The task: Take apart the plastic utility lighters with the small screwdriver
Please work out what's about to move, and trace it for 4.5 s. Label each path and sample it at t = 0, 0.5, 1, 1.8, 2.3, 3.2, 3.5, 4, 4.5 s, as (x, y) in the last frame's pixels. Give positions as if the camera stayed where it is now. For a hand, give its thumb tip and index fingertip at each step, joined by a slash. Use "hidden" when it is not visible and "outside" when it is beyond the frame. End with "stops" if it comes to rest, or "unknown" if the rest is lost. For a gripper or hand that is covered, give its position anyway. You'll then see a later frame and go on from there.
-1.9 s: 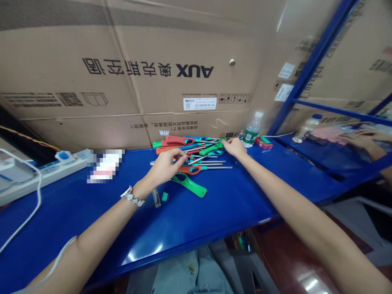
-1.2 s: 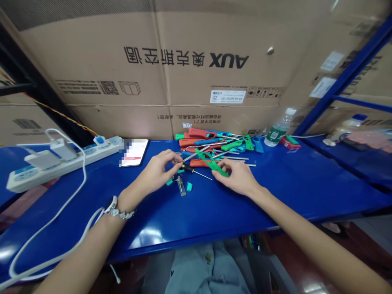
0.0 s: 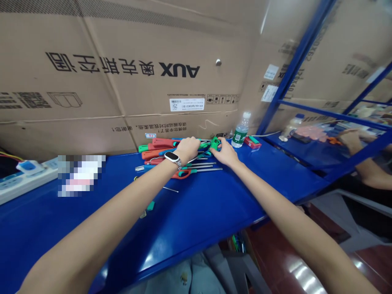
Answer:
green utility lighter: (203, 146) (169, 146) (162, 158) (169, 192) (153, 204) (151, 197) (151, 195) (155, 194) (151, 194)
black and yellow screwdriver: (139, 179) (139, 179) (139, 179) (139, 179) (139, 179) (138, 185) (143, 169) (174, 159) (162, 159)
green lighter casing half: (215, 145) (221, 153) stops
left hand: (194, 149)/(196, 148) (159, 153)/(163, 148) (153, 190)/(153, 193) (143, 199)/(137, 206) (143, 221)/(139, 212) (144, 203)/(140, 204) (145, 204)/(138, 200) (176, 190)/(172, 185) (173, 190)/(171, 184)
right hand: (211, 148)/(216, 140) (194, 159)/(197, 156) (158, 169)/(162, 169) (172, 199)/(172, 186) (157, 211)/(160, 198) (155, 184)/(155, 179) (159, 175)/(164, 169) (173, 161)/(179, 158) (160, 166)/(167, 156)

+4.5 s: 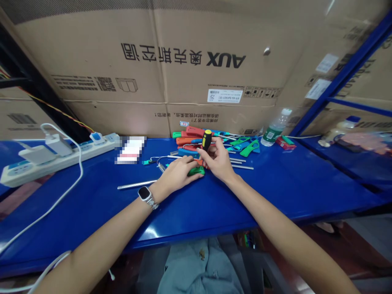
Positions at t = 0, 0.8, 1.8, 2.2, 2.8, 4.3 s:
left hand: (203, 175)/(200, 169) (202, 175)/(199, 171) (211, 139)/(209, 137) (212, 139)/(211, 132) (213, 139)/(216, 135) (214, 139)/(206, 138)
right hand: (197, 150)/(201, 142) (194, 147)/(204, 148) (198, 157)/(199, 158) (197, 154)/(203, 156) (198, 154)/(202, 155) (196, 155)/(200, 153)

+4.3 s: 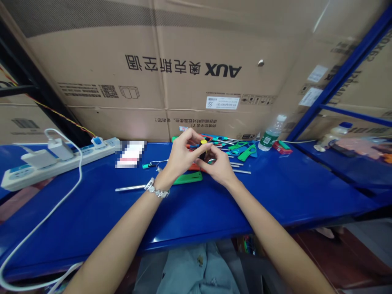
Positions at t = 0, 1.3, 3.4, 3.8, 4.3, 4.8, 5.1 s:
black and yellow screwdriver: (204, 149) (204, 147) (212, 149) (205, 149) (206, 151) (218, 148) (231, 143)
left hand: (212, 144)/(204, 143) (198, 178)/(199, 175) unknown
right hand: (195, 159)/(199, 157) (191, 152)/(199, 156) (198, 143)/(202, 145) (194, 148)/(193, 146) (190, 152)/(200, 152) (200, 146)/(205, 159) (214, 138)/(214, 152)

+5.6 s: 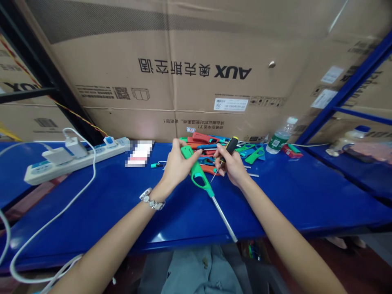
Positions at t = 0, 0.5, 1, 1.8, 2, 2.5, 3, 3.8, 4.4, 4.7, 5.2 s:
green utility lighter: (199, 176) (200, 192) (203, 184) stops
black and yellow screwdriver: (231, 147) (200, 183) (204, 160) (201, 155) (199, 158) (193, 162) (190, 158) (196, 156) (184, 157) (185, 158) (203, 150)
left hand: (200, 149)/(189, 147) (187, 165)/(189, 165) (194, 188)/(194, 179) (188, 188)/(191, 180) (189, 189)/(192, 182) (190, 190)/(193, 183) (190, 190)/(192, 184) (190, 189)/(191, 186) (190, 189)/(191, 186) (190, 190)/(191, 185) (189, 189)/(192, 182)
right hand: (217, 143)/(216, 156) (195, 198)/(203, 189) (196, 166)/(201, 173) (190, 164)/(193, 162) (188, 168)/(191, 165) (182, 175)/(186, 171) (178, 170)/(187, 170) (177, 166)/(188, 166) (172, 168)/(183, 164) (180, 170)/(181, 171) (187, 161)/(195, 160)

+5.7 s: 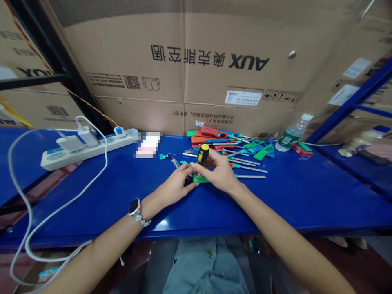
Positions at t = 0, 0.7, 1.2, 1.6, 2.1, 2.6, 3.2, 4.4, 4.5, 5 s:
green utility lighter: (213, 178) (213, 178) (213, 178) (213, 178) (215, 179) (215, 179) (218, 179) (217, 173) (217, 173) (220, 174)
black and yellow screwdriver: (202, 155) (199, 150) (197, 150) (193, 151) (201, 151) (195, 147) (200, 145) (205, 146) (206, 146) (211, 149)
left hand: (198, 182)/(199, 177) (197, 170)/(196, 174) (198, 169)/(199, 169) (196, 169)/(192, 173) (197, 167)/(199, 171) (199, 165)/(197, 167) (203, 164)/(200, 167) (204, 180)/(204, 173) stops
right hand: (190, 167)/(198, 165) (192, 166)/(190, 162) (190, 159)/(193, 157) (185, 164)/(192, 155) (191, 155)/(193, 156) (190, 157)/(197, 155) (195, 152)/(199, 150) (195, 148)/(200, 149) (193, 149)/(204, 151) (205, 158)/(204, 159)

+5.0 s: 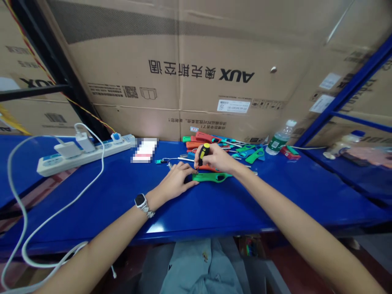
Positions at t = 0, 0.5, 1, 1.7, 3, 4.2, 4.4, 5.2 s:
black and yellow screwdriver: (204, 153) (198, 152) (196, 155) (201, 159) (223, 148) (238, 160) (236, 160) (224, 150)
left hand: (199, 182)/(199, 174) (199, 182)/(200, 174) (199, 181)/(199, 175) (198, 181)/(199, 175) (197, 180)/(199, 172) (197, 173)/(201, 159) (197, 173)/(200, 159) (199, 179)/(199, 169)
right hand: (198, 161)/(198, 162) (189, 139)/(197, 149) (192, 155)/(192, 151) (192, 158)/(201, 155) (213, 156)/(216, 150) (236, 152)/(239, 159) (235, 151)/(239, 158) (212, 147)/(218, 153)

